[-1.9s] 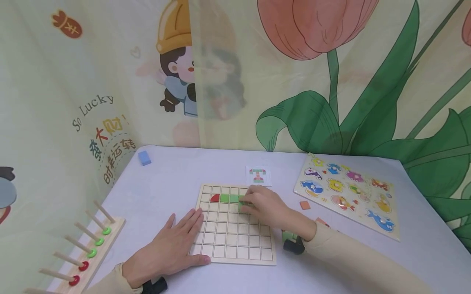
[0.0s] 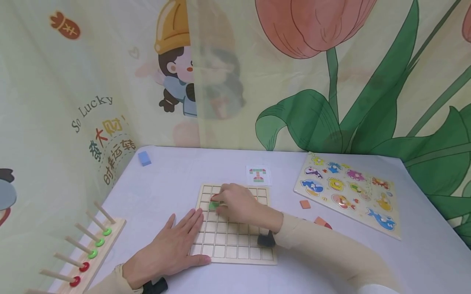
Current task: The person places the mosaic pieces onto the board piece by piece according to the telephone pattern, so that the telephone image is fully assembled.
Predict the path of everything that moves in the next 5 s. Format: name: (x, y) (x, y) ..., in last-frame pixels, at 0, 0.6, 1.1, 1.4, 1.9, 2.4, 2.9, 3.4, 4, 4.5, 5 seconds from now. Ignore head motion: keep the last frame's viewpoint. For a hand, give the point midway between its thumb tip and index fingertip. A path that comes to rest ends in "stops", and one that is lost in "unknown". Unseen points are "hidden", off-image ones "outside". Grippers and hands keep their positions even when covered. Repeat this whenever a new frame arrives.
orange square tile: (305, 204) (305, 204) (305, 204) (305, 204) (304, 203) (305, 204) (305, 207) (299, 202) (253, 206) (235, 207) (233, 208)
right hand: (213, 206) (256, 201) (291, 200) (303, 205) (303, 206) (303, 208) (303, 209) (295, 205) (251, 208) (232, 209) (230, 210)

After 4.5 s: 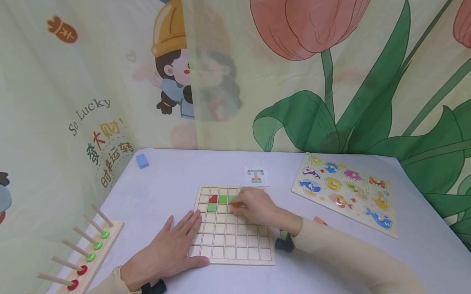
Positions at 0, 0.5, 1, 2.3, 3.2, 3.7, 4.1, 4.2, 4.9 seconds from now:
orange square tile: (319, 220) (319, 220) (319, 220) hidden (316, 220) (315, 216) (288, 212) (282, 213) (239, 217)
right hand: (230, 210) (228, 211) (228, 211) (307, 217) (314, 223) (311, 217) (285, 214) (280, 214) (235, 220)

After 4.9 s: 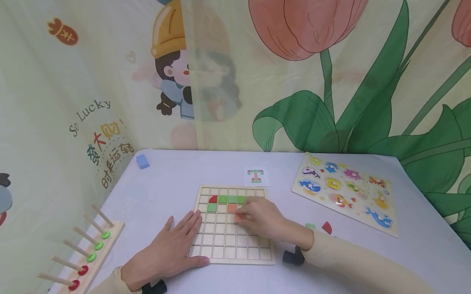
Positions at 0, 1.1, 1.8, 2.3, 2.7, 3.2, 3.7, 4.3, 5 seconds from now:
orange square tile: (306, 240) (306, 240) (306, 240) (306, 240) (306, 238) (306, 238) (303, 230) (265, 228) (232, 226)
right hand: (235, 220) (227, 221) (256, 215) (296, 230) (304, 240) (303, 240) (298, 231) (261, 228) (228, 229)

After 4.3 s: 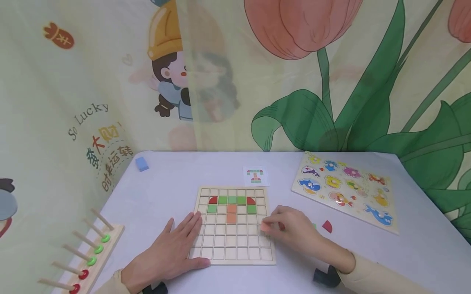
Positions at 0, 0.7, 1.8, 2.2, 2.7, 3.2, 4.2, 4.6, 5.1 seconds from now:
orange square tile: (265, 228) (232, 227) stops
red quarter-circle tile: (327, 226) (327, 226) (327, 226) (327, 226) (327, 226) (325, 225) (321, 224) (319, 222) (318, 220)
right hand: (261, 228) (228, 230) (228, 233) (228, 231) (250, 223) (294, 223) (321, 227) (317, 226) (315, 225)

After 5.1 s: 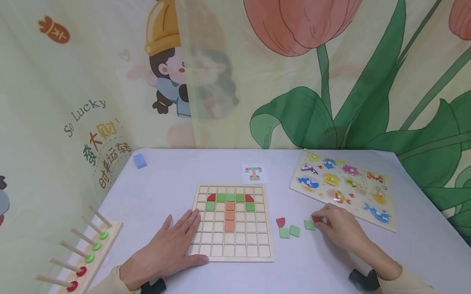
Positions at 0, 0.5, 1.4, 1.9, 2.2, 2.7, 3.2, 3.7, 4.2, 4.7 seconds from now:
red quarter-circle tile: (316, 218) (309, 212) (243, 219) (241, 224) stops
right hand: (313, 222) (304, 215) (238, 224) (236, 229) (235, 229) (235, 229) (244, 220) (272, 216) (277, 221) (278, 218)

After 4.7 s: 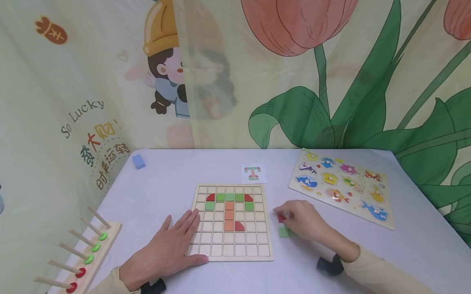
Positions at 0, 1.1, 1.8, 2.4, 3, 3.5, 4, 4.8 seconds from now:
red quarter-circle tile: (281, 218) (278, 214) (231, 219) (219, 225) stops
right hand: (277, 217) (272, 218) (225, 225) (214, 231) (213, 230) (214, 229) (214, 229) (233, 220)

